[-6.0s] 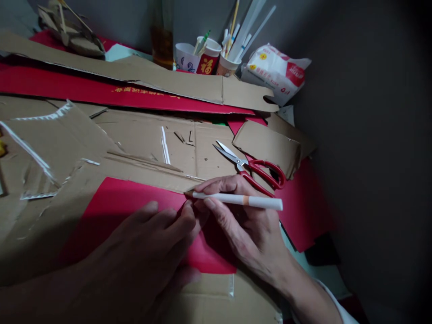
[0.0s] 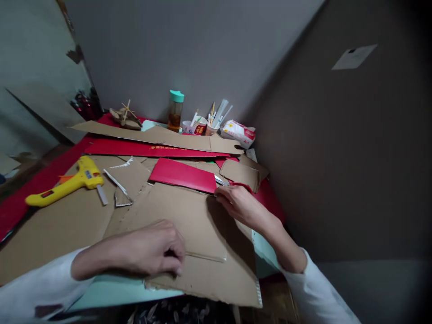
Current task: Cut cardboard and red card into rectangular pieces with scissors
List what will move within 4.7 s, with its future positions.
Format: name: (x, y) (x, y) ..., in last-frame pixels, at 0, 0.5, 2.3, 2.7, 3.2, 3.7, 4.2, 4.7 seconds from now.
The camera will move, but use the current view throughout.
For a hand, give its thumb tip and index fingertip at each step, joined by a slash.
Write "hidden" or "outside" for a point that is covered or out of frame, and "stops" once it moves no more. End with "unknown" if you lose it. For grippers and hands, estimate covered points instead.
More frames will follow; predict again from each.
rectangular brown cardboard piece: (181, 221) (182, 218) hidden (160, 164) (139, 151) (133, 150) (141, 154) (142, 155)
red-handled scissors: (224, 183) hidden (235, 189) (234, 185) (233, 176) (221, 201) stops
right hand: (218, 197)/(216, 203) (208, 196)/(206, 188) (236, 196)/(236, 191) (242, 195)/(239, 190) (230, 191)/(222, 174) (205, 212)/(212, 203) (204, 210)/(208, 205) (202, 204)/(210, 209)

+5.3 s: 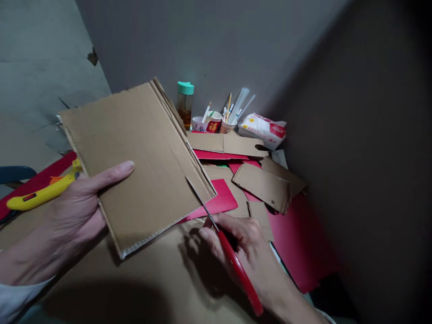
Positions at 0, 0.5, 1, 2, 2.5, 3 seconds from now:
red-handled scissors: (219, 236) (216, 233) (218, 235) (212, 235) (209, 240) (205, 228)
left hand: (137, 170)/(137, 152) (139, 172)/(137, 152) (144, 179)/(136, 155) (146, 180)/(142, 158) unknown
right hand: (200, 236)/(224, 252) (191, 235)/(212, 248) (191, 237)/(206, 249) (191, 235)/(213, 252) (194, 231)/(216, 252) (192, 231)/(208, 249)

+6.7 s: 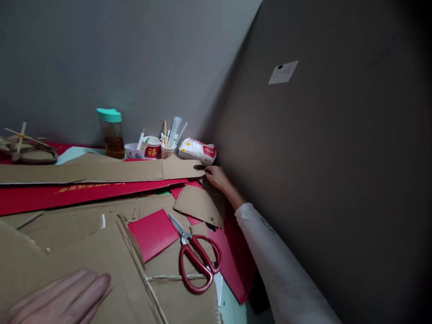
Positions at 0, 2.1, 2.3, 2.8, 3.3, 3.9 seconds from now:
slim dark utility knife: hidden (194, 215) (158, 280) outside (92, 313) (90, 314)
right hand: (201, 177)/(202, 173) (199, 192)/(193, 200) (162, 247)/(156, 258) (103, 306)/outside outside outside

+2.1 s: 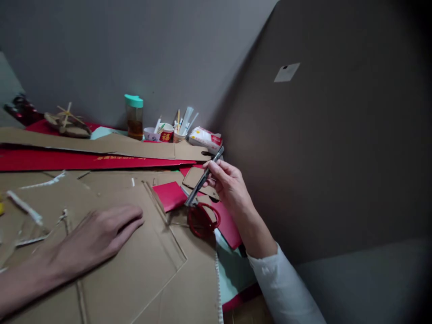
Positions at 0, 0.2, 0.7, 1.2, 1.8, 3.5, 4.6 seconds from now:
rectangular brown cardboard piece: (125, 257) (125, 257) (125, 257) (125, 257) (125, 257) (112, 224) hidden
slim dark utility knife: (205, 176) (182, 207) (159, 228) (143, 218) (138, 224) (167, 203) (141, 229)
right hand: (209, 159)/(203, 167) (185, 187)/(179, 196) (150, 213)/(151, 230) (142, 229)/(127, 232) (145, 235)/(145, 258) (175, 219)/(167, 198) (154, 243)/(143, 227)

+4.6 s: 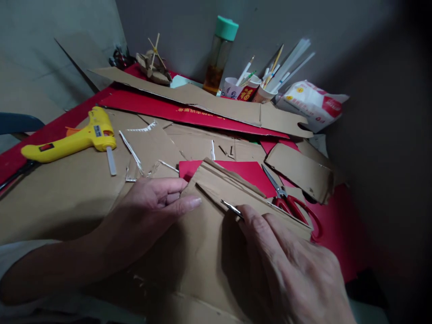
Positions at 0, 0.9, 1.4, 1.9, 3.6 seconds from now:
slim dark utility knife: (238, 212) (233, 208) (234, 207) (234, 205) (250, 223)
right hand: (258, 241)/(241, 211) (254, 235)/(237, 206) (263, 241)/(239, 214) (264, 230)/(247, 231) (288, 256)/(261, 257)

